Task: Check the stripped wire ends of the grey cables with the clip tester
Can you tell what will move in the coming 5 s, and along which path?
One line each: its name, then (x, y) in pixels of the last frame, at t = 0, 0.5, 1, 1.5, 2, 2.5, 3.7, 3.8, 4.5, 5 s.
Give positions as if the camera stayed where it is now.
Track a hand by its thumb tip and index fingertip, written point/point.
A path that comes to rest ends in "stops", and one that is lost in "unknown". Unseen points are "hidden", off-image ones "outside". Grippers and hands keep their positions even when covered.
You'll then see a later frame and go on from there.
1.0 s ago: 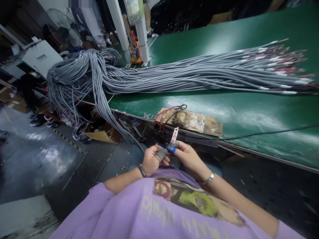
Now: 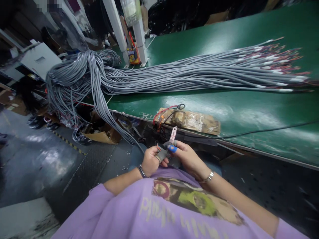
left hand: (169, 150)/(164, 155) (168, 148)/(163, 154) (171, 144)/(168, 150) (173, 145)/(169, 150) (170, 150)/(169, 154) (171, 145)/(169, 149) (171, 145)/(168, 150) (171, 145)/(168, 150) (169, 150)/(165, 154) (168, 151)/(165, 156)
right hand: (167, 146)/(167, 149) (172, 143)/(173, 149) (175, 131)/(175, 140) (175, 129)/(170, 134) (178, 134)/(171, 138) (176, 131)/(166, 138) (176, 130)/(168, 136) (177, 129)/(168, 135) (176, 144)/(170, 148) (169, 149)/(171, 152)

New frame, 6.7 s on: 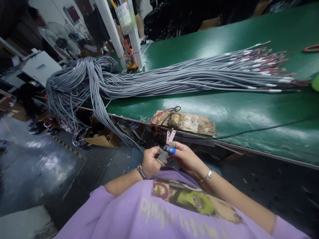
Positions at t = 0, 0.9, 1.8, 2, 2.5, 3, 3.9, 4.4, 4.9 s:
left hand: (171, 154)/(165, 159) (170, 152)/(166, 158) (170, 146)/(167, 150) (173, 147)/(168, 152) (167, 148)/(166, 154) (169, 145)/(166, 152) (178, 161)/(169, 164) (170, 152)/(165, 156) (164, 147)/(161, 153)
right hand: (167, 149)/(166, 149) (166, 148)/(168, 151) (173, 132)/(167, 140) (172, 131)/(166, 139) (173, 131)/(167, 136) (173, 131)/(167, 136) (169, 147)/(172, 151) (168, 152)/(171, 154) (167, 147)/(170, 151)

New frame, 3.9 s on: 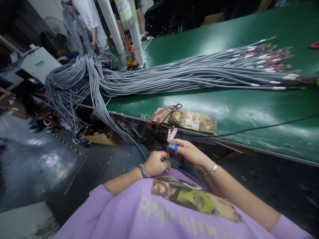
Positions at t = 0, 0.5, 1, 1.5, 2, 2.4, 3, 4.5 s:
left hand: (178, 159)/(169, 162) (170, 149)/(165, 154) (164, 145)/(161, 151) (171, 149)/(165, 154) (169, 149)/(163, 154) (167, 145)/(165, 150) (169, 144)/(166, 149) (167, 146)/(162, 153)
right hand: (170, 145)/(173, 149) (168, 149)/(171, 152) (167, 145)/(170, 149) (166, 148)/(164, 140) (166, 143)/(170, 141) (174, 127)/(169, 133) (175, 125)/(167, 134) (175, 129)/(167, 132)

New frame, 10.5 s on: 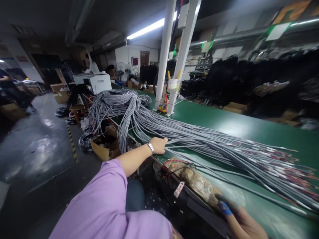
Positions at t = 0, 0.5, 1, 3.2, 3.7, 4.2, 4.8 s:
bunch of grey cables with white sleeves: (162, 146) (161, 144) (156, 150) (138, 168) (150, 198) (141, 196) (130, 188)
left hand: (162, 149)/(164, 142) (160, 148)/(160, 143) (152, 158)/(163, 145) (132, 167)/(135, 169) (150, 208)/(155, 203) outside (167, 215)/(157, 211)

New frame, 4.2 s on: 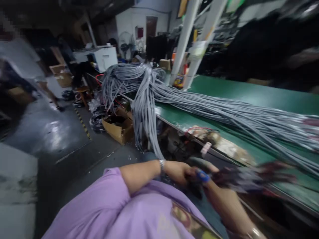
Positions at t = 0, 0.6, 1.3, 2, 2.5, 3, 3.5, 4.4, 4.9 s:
bunch of grey cables with white sleeves: (159, 156) (150, 151) (149, 153) (150, 157) (167, 158) (152, 146) (164, 150) (156, 148) (155, 149)
left hand: (193, 187)/(192, 183) (183, 168)/(174, 167) (173, 174)/(170, 170) (173, 177)/(175, 169) (127, 113)/(143, 129) unknown
right hand: (192, 165)/(186, 158) (184, 150)/(177, 154) (190, 156)/(179, 153) (204, 161)/(191, 160) (215, 177)/(209, 189) (182, 169)/(180, 177) (196, 167)/(195, 160) (188, 160)/(179, 159) (191, 156)/(188, 161)

